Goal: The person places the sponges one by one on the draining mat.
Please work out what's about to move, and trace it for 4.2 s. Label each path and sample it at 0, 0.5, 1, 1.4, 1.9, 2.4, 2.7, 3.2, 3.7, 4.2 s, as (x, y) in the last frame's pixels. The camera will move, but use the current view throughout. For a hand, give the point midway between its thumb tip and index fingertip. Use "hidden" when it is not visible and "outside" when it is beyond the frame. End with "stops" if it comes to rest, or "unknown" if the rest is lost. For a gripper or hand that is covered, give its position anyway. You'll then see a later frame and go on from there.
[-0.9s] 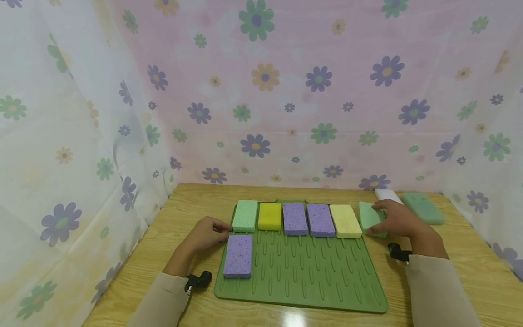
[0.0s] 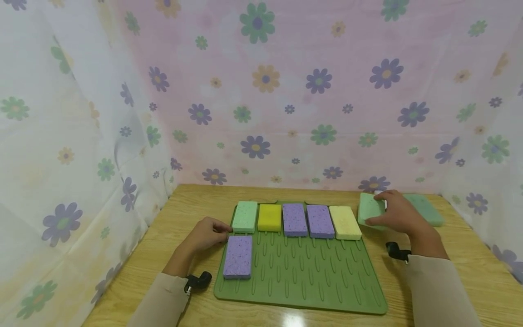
light green sponge: (372, 210) (360, 205) (346, 206) (328, 213) (311, 221) (296, 232) (288, 241) (280, 255) (273, 257) (267, 257)
right hand: (374, 211) (361, 207) (348, 209) (331, 215) (314, 223) (298, 234) (289, 243) (280, 257) (274, 260) (270, 260)

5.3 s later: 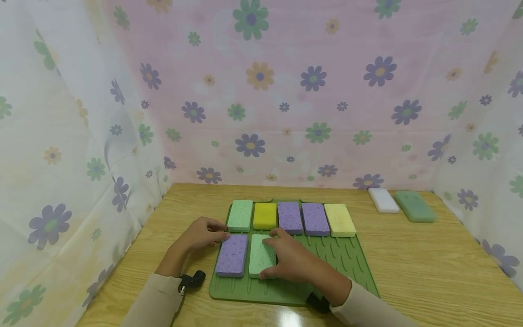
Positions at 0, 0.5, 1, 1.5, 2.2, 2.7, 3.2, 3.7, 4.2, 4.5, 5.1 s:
white sponge: (383, 200) (383, 200) (383, 200) (383, 200) (383, 200) (383, 200) (382, 209) (386, 216) (385, 221) (385, 223) (382, 217)
right hand: (265, 259) (267, 256) (294, 234) (327, 213) (376, 202) (385, 207) (389, 211) (391, 216) (388, 223) (386, 225) (384, 218)

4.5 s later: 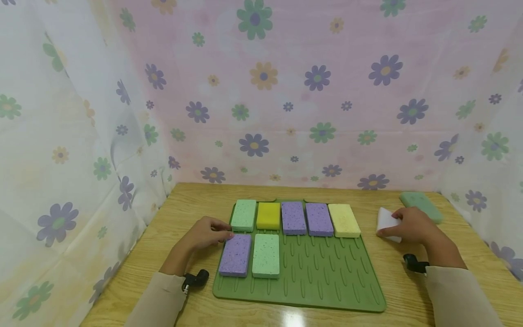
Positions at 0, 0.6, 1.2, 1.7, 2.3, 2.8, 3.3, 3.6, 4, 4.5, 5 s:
white sponge: (390, 223) (387, 218) (374, 205) (356, 206) (341, 217) (326, 225) (313, 244) (305, 255) (301, 261) stops
right hand: (392, 226) (389, 219) (377, 208) (361, 209) (344, 221) (331, 229) (319, 255) (311, 266) (306, 271) stops

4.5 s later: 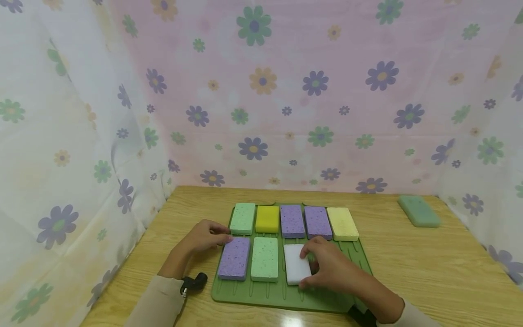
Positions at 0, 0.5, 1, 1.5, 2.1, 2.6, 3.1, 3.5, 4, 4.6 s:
right hand: (304, 275) (304, 273) (305, 270) (306, 268) (309, 260) (328, 239) (354, 219) (379, 211) (413, 212) (413, 224)

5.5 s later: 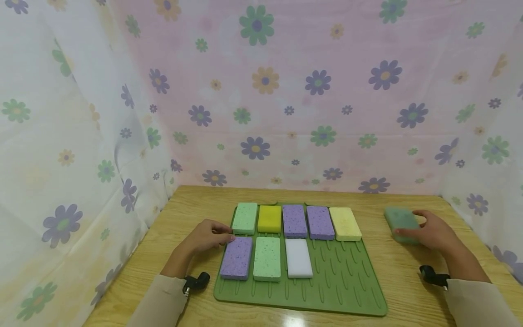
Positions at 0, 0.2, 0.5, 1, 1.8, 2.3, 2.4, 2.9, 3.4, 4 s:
dark green sponge: (404, 224) (404, 225) (405, 225) (397, 228) (381, 225) (361, 232) (358, 233) (346, 244) (335, 258) hidden
right hand: (413, 221) (417, 220) (417, 220) (410, 215) (394, 213) (374, 220) (371, 222) (356, 231) (345, 244) unknown

